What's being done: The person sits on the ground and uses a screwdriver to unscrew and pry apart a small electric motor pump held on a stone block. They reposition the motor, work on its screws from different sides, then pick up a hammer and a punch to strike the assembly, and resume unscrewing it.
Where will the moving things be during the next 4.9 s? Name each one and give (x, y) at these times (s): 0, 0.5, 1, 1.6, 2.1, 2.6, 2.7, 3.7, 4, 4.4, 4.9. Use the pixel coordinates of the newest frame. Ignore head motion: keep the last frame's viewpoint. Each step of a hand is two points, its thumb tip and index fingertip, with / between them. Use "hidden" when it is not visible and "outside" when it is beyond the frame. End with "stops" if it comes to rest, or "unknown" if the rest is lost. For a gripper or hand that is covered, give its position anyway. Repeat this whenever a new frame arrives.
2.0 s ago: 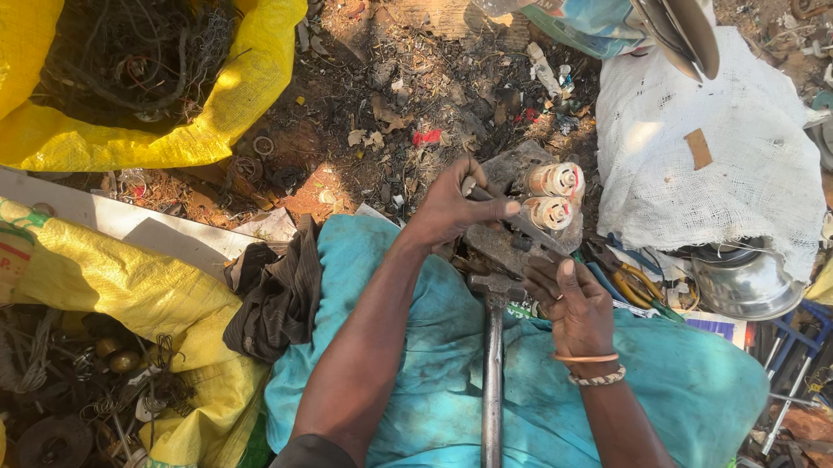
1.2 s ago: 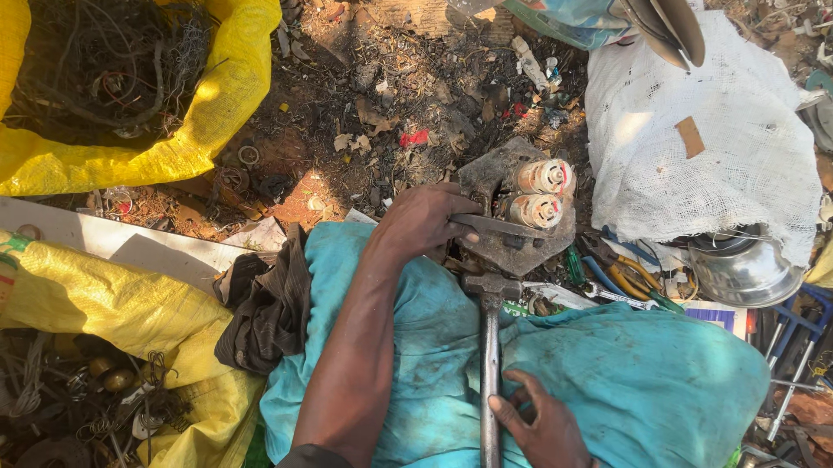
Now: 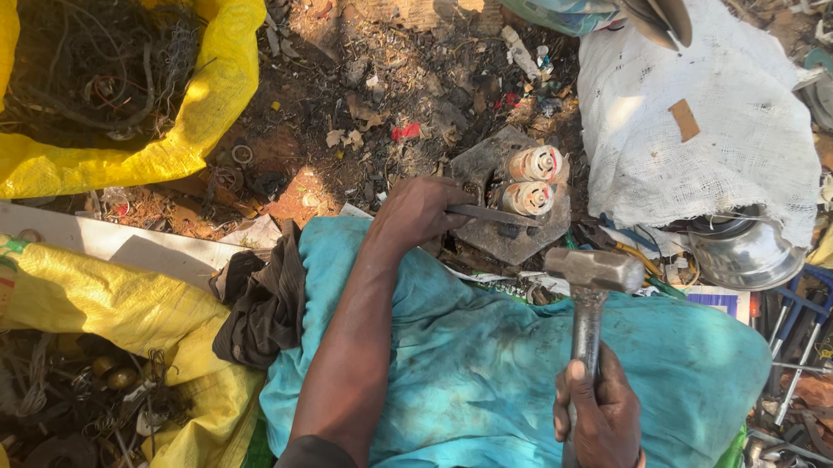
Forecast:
flat metal chisel: (495, 214) (487, 215) (488, 216) (486, 212) (485, 211) (484, 209) (474, 207) (490, 184) (485, 182) (483, 176) (462, 129)
steel hammer: (584, 338) (566, 313) (613, 334) (558, 337) (568, 333) (581, 334) (572, 331) (544, 338) (546, 337) (538, 333) (532, 327)
twin-cylinder motor pump: (530, 181) (530, 181) (530, 181) (530, 181) (530, 181) (530, 181) (530, 181) (530, 181) (530, 181) (530, 181) (543, 171)
left hand: (464, 224)/(471, 202) (458, 222)/(464, 202) (457, 223)/(462, 204) (453, 220)/(463, 200) (452, 219)/(463, 195) (449, 215)/(463, 191) (443, 215)/(455, 191) (458, 196)/(465, 170) (457, 194)/(462, 166) (459, 188)/(460, 164) (447, 154)/(437, 130)
right hand: (574, 362)/(574, 332) (552, 332)/(550, 310) (594, 351)/(598, 325) (544, 356)/(543, 332) (558, 346)/(552, 336) (569, 355)/(567, 329) (566, 352)/(557, 330) (580, 251)/(593, 231) (527, 357)/(547, 345) (544, 353)/(564, 315) (525, 206)/(564, 128)

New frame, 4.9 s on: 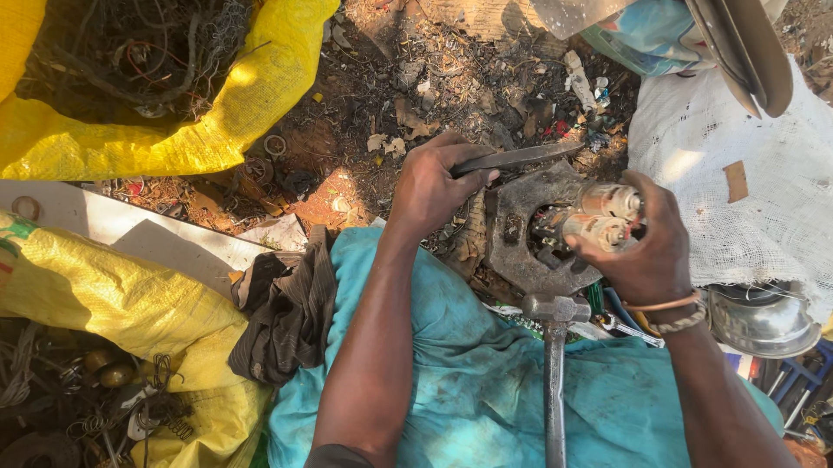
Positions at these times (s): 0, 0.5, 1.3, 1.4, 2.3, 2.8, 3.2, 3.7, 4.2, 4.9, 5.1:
flat metal chisel: (515, 157) (533, 198) (530, 221) (531, 220) (515, 230) (537, 230) (538, 231) (538, 192) (568, 201) (583, 195) (582, 205)
steel hammer: (553, 374) (553, 374) (549, 371) (550, 371) (588, 320) (607, 392) (828, 427) (641, 364) (749, 293) (823, 279) (740, 272)
twin-cylinder motor pump: (599, 218) (587, 243) (593, 236) stops
left hand: (496, 180)/(488, 152) (512, 212)/(511, 183) (502, 230)/(509, 206) (502, 230)/(509, 205) (492, 240)/(512, 221) (499, 243)/(513, 224) (493, 241)/(505, 224) (506, 221)/(511, 198) (536, 217)/(538, 201) (537, 221)/(549, 193) (540, 230)/(545, 205)
right hand: (566, 247)/(623, 175) (568, 274)/(597, 197) (529, 383)/(550, 364) (522, 382)/(538, 360) (570, 336)/(591, 306) (580, 413)/(596, 379) (728, 403)/(754, 371) (608, 389)/(627, 352) (714, 335)/(732, 307) (744, 306)/(747, 280) (785, 310)/(808, 276)

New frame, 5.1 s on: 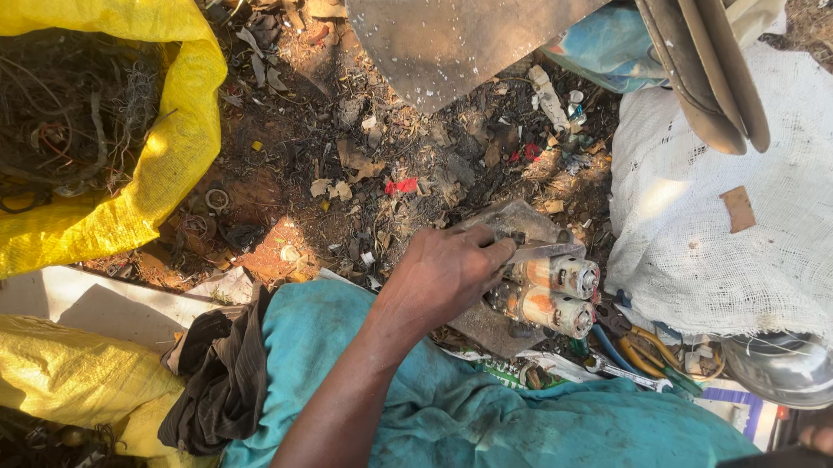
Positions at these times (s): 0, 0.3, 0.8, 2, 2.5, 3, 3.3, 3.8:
flat metal chisel: (536, 252) (532, 255) (397, 179) (376, 213) stops
steel hammer: (718, 339) (634, 322) (607, 260) (618, 283) stops
green-handled screwdriver: hidden hidden hidden (642, 316) (666, 378) (646, 359) (647, 366) (648, 369)
left hand: (496, 276)/(502, 248) (489, 267)/(498, 248) (381, 201)/(376, 195) unknown
right hand: (781, 382)/(816, 337) (623, 342)/(618, 306) (600, 252)/(588, 250) (637, 338)/(655, 313) (667, 401)/(687, 378) (648, 383)/(660, 357) (643, 387)/(662, 362) (644, 393)/(663, 368)

